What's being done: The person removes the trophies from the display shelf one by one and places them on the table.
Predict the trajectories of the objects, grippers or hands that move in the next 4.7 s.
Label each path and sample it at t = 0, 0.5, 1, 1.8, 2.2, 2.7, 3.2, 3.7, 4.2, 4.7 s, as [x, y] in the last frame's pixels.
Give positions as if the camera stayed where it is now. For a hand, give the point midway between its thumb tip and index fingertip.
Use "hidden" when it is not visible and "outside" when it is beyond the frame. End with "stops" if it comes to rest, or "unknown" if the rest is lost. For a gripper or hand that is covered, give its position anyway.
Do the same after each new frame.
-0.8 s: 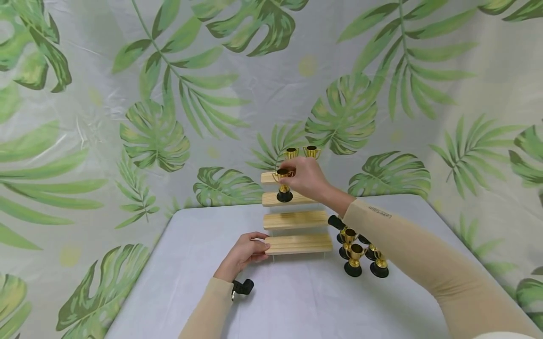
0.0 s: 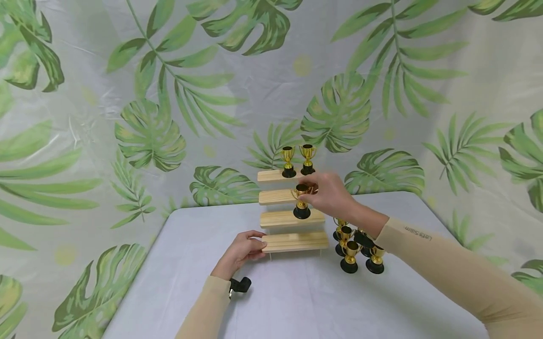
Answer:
small gold trophy with black base: [302, 202] [312, 222] [317, 241] [317, 257] [317, 261] stops
right hand: [300, 191] [311, 211] [314, 232] [314, 248] [316, 252] [316, 251] [316, 248] [313, 229] [312, 198] [314, 168]

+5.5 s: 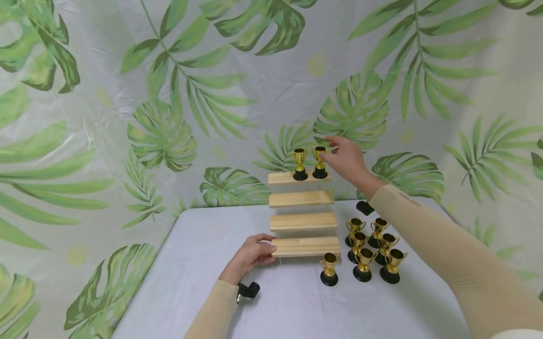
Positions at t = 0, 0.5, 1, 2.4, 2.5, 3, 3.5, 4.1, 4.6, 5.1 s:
small gold trophy with black base: [320, 162] [320, 163] [320, 163] [324, 168] [325, 168] [330, 177] [336, 190] [346, 211] [355, 228] [357, 246]
right hand: [324, 147] [321, 149] [319, 151] [323, 156] [324, 158] [328, 166] [333, 180] [345, 201] [355, 218] [357, 236]

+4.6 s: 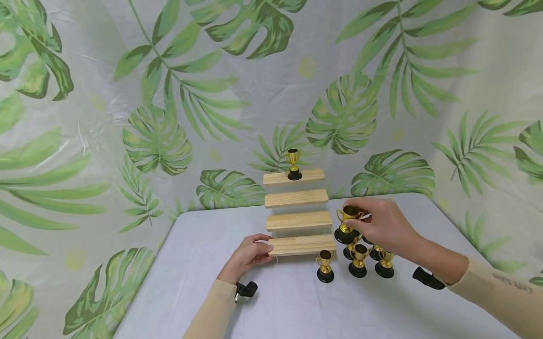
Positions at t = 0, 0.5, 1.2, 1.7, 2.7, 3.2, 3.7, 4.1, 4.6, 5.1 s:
small gold trophy with black base: [347, 224] [349, 242] [349, 263] [349, 272] [349, 280] stops
right hand: [347, 215] [349, 232] [348, 253] [348, 264] [348, 269] [349, 270] [351, 262] [350, 244] [338, 219] [321, 198]

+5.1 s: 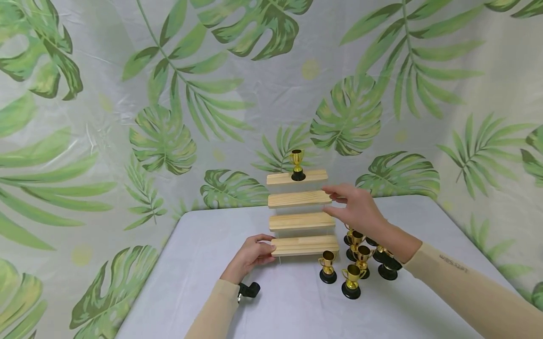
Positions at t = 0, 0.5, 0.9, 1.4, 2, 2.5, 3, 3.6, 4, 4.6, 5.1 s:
small gold trophy with black base: [298, 165] [298, 165] [298, 165] [298, 165] [298, 165] [297, 166] [297, 166] [300, 166] [307, 168] [321, 171] [340, 182]
right hand: [325, 199] [316, 181] [310, 165] [303, 153] [300, 150] [297, 153] [296, 156] [298, 157] [305, 157] [321, 159] [339, 170]

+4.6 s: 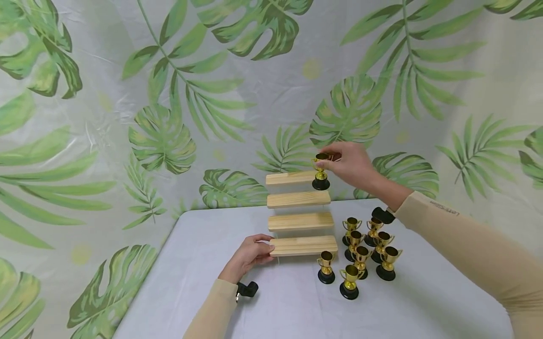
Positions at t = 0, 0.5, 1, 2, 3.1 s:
small gold trophy with black base: [321, 171] [339, 183] [357, 206] [384, 243] [380, 280]
right hand: [320, 160] [338, 170] [357, 194] [386, 231] [380, 271]

